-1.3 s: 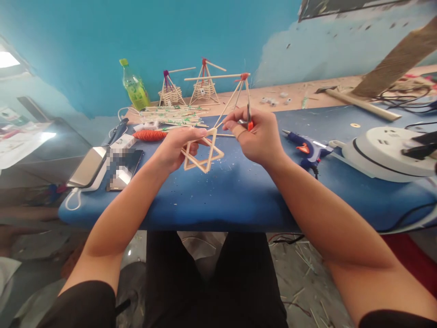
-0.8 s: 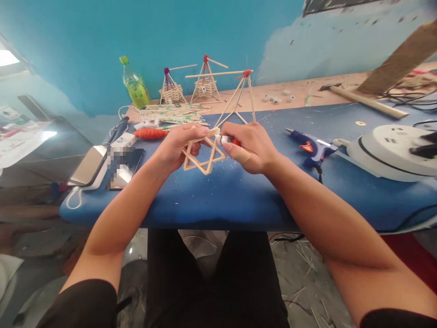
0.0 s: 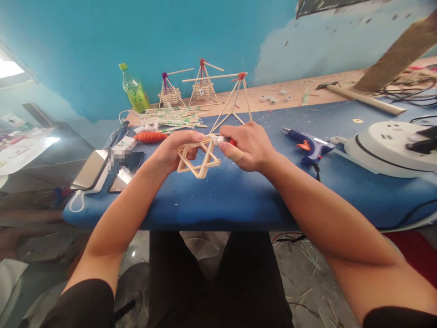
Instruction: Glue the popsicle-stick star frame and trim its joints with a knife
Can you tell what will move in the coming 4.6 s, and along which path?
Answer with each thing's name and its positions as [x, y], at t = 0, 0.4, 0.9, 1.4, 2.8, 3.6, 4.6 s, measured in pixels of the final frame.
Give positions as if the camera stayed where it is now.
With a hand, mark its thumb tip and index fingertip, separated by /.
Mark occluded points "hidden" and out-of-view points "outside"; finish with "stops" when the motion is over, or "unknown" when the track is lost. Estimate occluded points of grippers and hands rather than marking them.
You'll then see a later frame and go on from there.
wooden stick star frame: [199, 156] [200, 150] [200, 150] [201, 149] [209, 137] [193, 127] [196, 127]
red utility knife: [229, 141] [228, 136] [227, 139] [226, 138] [247, 124] [225, 135] [227, 133]
left hand: [209, 141]/[203, 148] [209, 133]/[200, 137] [208, 131]/[202, 134] [206, 135]/[203, 134] [212, 132]/[205, 120] [211, 132]/[194, 113] [211, 133]/[197, 113]
right hand: [216, 141]/[232, 143] [218, 139]/[235, 142] [211, 141]/[228, 145] [213, 138]/[227, 144] [216, 121]/[223, 130] [213, 138]/[229, 143] [214, 133]/[230, 140]

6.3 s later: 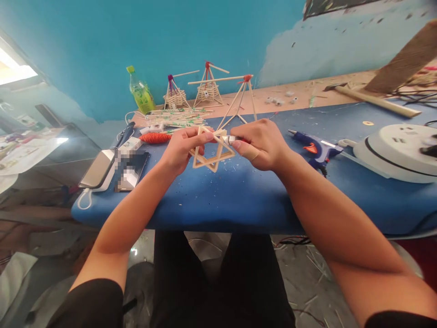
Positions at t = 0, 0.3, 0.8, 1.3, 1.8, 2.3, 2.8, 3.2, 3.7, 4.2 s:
red utility knife: [238, 139] [238, 141] [238, 142] [253, 122] [232, 141] [236, 142] [236, 141] [241, 122] [228, 140] [242, 121]
left hand: [220, 133]/[215, 138] [222, 132]/[214, 141] [221, 134]/[212, 144] [227, 139]/[219, 148] [218, 130]/[210, 141] [223, 134]/[210, 141] [219, 136]/[205, 145] [219, 135]/[214, 143] [213, 130]/[210, 141] [221, 141]/[217, 147]
right hand: [227, 143]/[247, 146] [225, 145]/[246, 146] [222, 145]/[243, 148] [245, 116]/[262, 131] [221, 143]/[241, 149] [219, 144]/[240, 148] [221, 144]/[241, 147] [238, 124]/[257, 134] [224, 144]/[240, 149] [236, 123]/[251, 136]

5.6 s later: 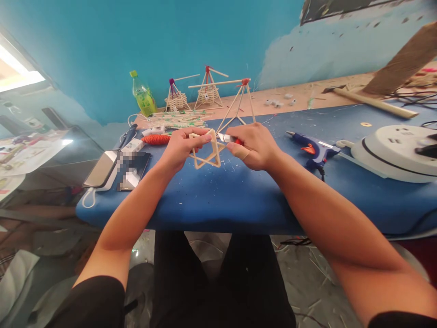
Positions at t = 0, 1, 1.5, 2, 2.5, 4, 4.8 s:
wooden stick star frame: [207, 149] [201, 161] [201, 161] [201, 161] [202, 146] [211, 145] [211, 148]
red utility knife: [231, 139] [225, 142] [230, 136] [226, 148] [231, 147] [236, 140] [252, 110]
left hand: [215, 138]/[210, 138] [220, 142]/[216, 143] [192, 131]/[193, 139] [200, 141]/[190, 151] [202, 135]/[192, 131] [219, 144]/[210, 129] [218, 146]/[211, 133]
right hand: [221, 145]/[240, 147] [223, 147]/[231, 159] [223, 137]/[231, 150] [214, 157]/[214, 156] [219, 149]/[213, 149] [220, 140]/[235, 145] [245, 115]/[258, 129]

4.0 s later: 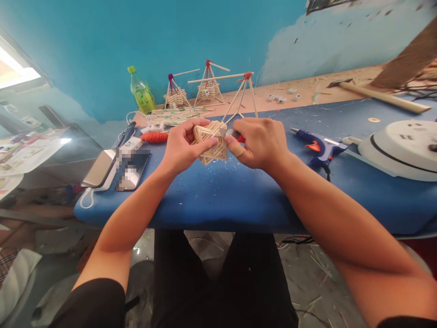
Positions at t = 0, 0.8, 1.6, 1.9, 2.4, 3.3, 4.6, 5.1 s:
wooden stick star frame: [211, 143] [212, 146] [213, 146] [209, 150] [207, 152] [213, 143] [214, 145] [216, 146]
red utility knife: [238, 138] [255, 106] [235, 139] [233, 140] [234, 141] [234, 137] [255, 107] [235, 139]
left hand: [220, 142]/[211, 127] [219, 145]/[211, 130] [221, 138]/[214, 126] [219, 142]/[215, 129] [215, 142]/[209, 139] [224, 134]/[211, 129] [220, 136]/[210, 131] [226, 140]/[213, 134]
right hand: [221, 137]/[237, 143] [247, 111]/[261, 125] [221, 140]/[236, 146] [219, 144]/[234, 148] [220, 145]/[236, 150] [220, 137]/[234, 144] [247, 111]/[255, 130] [222, 140]/[234, 146]

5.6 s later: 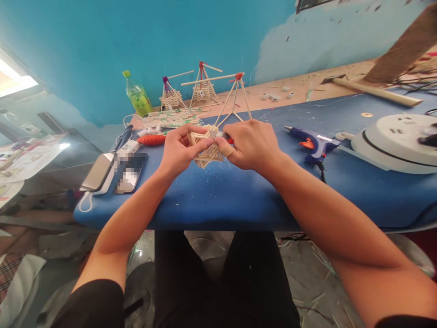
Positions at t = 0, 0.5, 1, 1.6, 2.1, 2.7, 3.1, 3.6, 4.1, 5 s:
wooden stick star frame: [208, 147] [206, 146] [195, 132] [199, 138] [200, 146] [205, 154] stops
red utility knife: [227, 138] [228, 134] [223, 138] [227, 137] [228, 137] [236, 118] [240, 124] [239, 121] [237, 125] [235, 132]
left hand: [218, 142]/[206, 135] [216, 142]/[204, 136] [203, 137]/[195, 118] [213, 138]/[197, 125] [210, 138]/[199, 131] [216, 143]/[206, 145] [216, 143]/[205, 143] [215, 139]/[206, 138] stops
right hand: [214, 139]/[227, 145] [220, 132]/[232, 141] [211, 141]/[227, 146] [214, 138]/[229, 145] [215, 138]/[230, 144] [227, 118]/[239, 131] [214, 136]/[218, 139] [222, 130]/[221, 129] [217, 134]/[220, 141] [219, 136]/[220, 141]

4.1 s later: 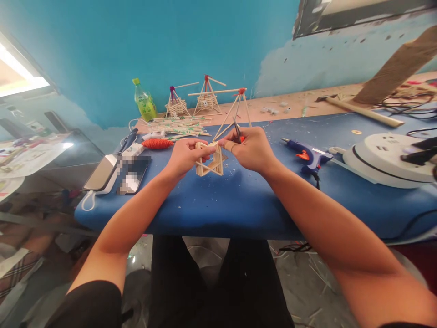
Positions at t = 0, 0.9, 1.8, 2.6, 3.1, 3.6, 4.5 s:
wooden stick star frame: [210, 159] [210, 157] [208, 150] [218, 143] [213, 151] stops
red utility knife: [240, 135] [238, 140] [245, 129] [251, 136] [249, 140] [232, 143] [245, 122]
left hand: [218, 149]/[209, 147] [219, 149]/[209, 144] [214, 142]/[205, 137] [215, 153]/[209, 132] [217, 143]/[210, 145] [218, 145]/[208, 141] [216, 143]/[204, 136]
right hand: [220, 142]/[223, 148] [223, 143]/[223, 148] [227, 132]/[233, 140] [219, 133]/[227, 125] [233, 120]/[230, 129] [219, 145]/[236, 151] [238, 125]/[250, 138]

